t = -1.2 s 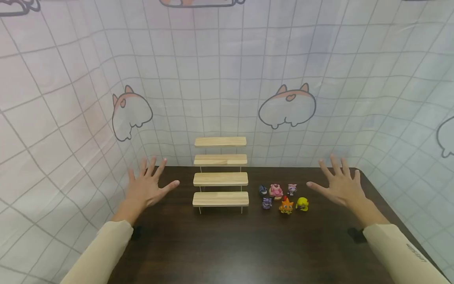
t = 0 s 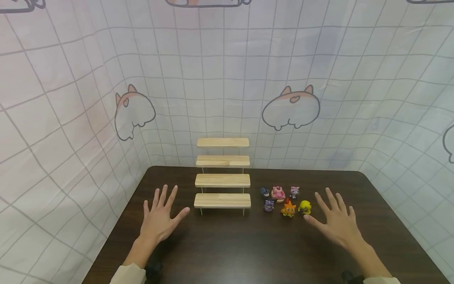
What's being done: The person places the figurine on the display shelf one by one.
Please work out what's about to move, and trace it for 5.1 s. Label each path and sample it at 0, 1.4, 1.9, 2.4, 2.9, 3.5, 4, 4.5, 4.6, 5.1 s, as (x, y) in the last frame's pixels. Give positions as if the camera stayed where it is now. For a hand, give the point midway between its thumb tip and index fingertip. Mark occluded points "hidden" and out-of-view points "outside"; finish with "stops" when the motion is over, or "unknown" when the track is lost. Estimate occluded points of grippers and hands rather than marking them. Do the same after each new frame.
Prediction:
yellow figurine: (305, 207) (305, 207) (305, 207) (304, 207) (305, 207) (305, 205) (306, 204) (306, 200) (306, 199) (301, 194)
left hand: (184, 195) (185, 192) (191, 193) (197, 193) stops
right hand: (307, 200) (306, 196) (302, 198) (301, 200) (301, 200) (302, 200) (303, 198) (303, 193) (303, 192) (297, 188)

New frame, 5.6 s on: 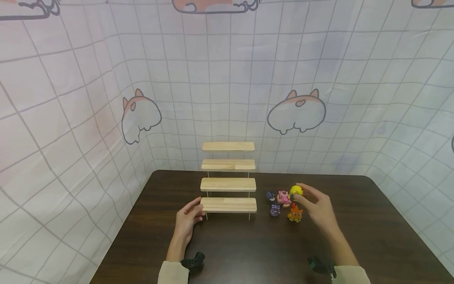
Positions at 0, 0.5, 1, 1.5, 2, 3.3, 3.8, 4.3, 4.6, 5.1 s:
yellow figurine: (297, 192) (281, 189) (261, 185) (244, 184) (234, 182) (215, 177) (212, 177) stops
right hand: (292, 188) (277, 184) (257, 181) (241, 180) (232, 177) (214, 173) (210, 173) stops

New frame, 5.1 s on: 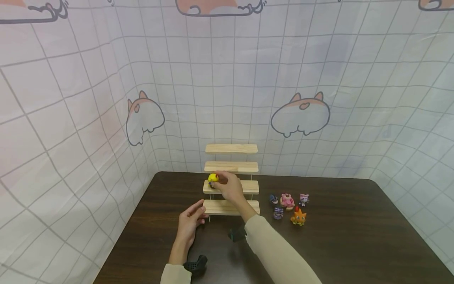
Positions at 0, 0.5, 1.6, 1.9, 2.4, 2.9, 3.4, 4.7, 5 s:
right hand: (212, 176) (214, 176) (250, 201) (263, 201) (284, 198) (297, 195) (301, 200) (294, 210) (294, 211)

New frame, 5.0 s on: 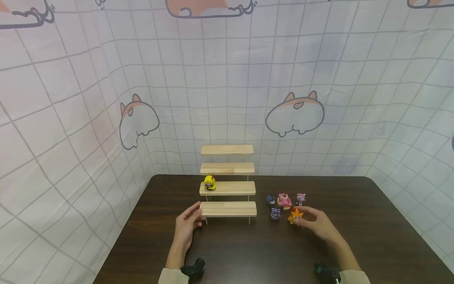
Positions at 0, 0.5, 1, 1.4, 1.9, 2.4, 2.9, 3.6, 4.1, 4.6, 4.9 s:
orange spiky figurine: (296, 216) (296, 214) (296, 211) (295, 210) (292, 207) (285, 205) (275, 206) (259, 207) (244, 199) (234, 192) (231, 187)
right hand: (291, 210) (292, 209) (292, 206) (292, 203) (290, 201) (282, 201) (273, 201) (256, 201) (242, 194) (233, 185) (229, 181)

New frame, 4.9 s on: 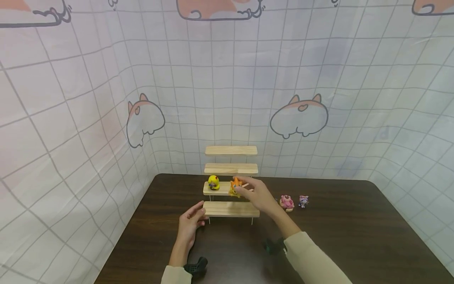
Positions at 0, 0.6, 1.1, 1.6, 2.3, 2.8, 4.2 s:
right hand: (234, 181) (230, 177) (230, 177) (230, 177) (232, 177) (257, 186) (282, 202)

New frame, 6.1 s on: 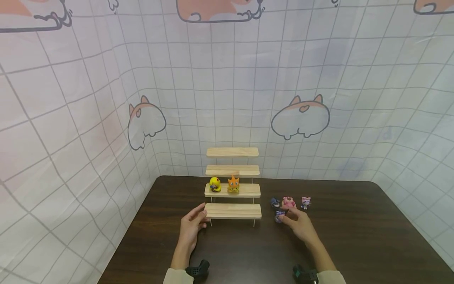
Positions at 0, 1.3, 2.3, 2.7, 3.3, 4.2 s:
purple striped figurine: (279, 216) (278, 211) (269, 208) (261, 208) (258, 196) (253, 186)
right hand: (277, 209) (275, 203) (267, 200) (259, 200) (256, 189) (251, 180)

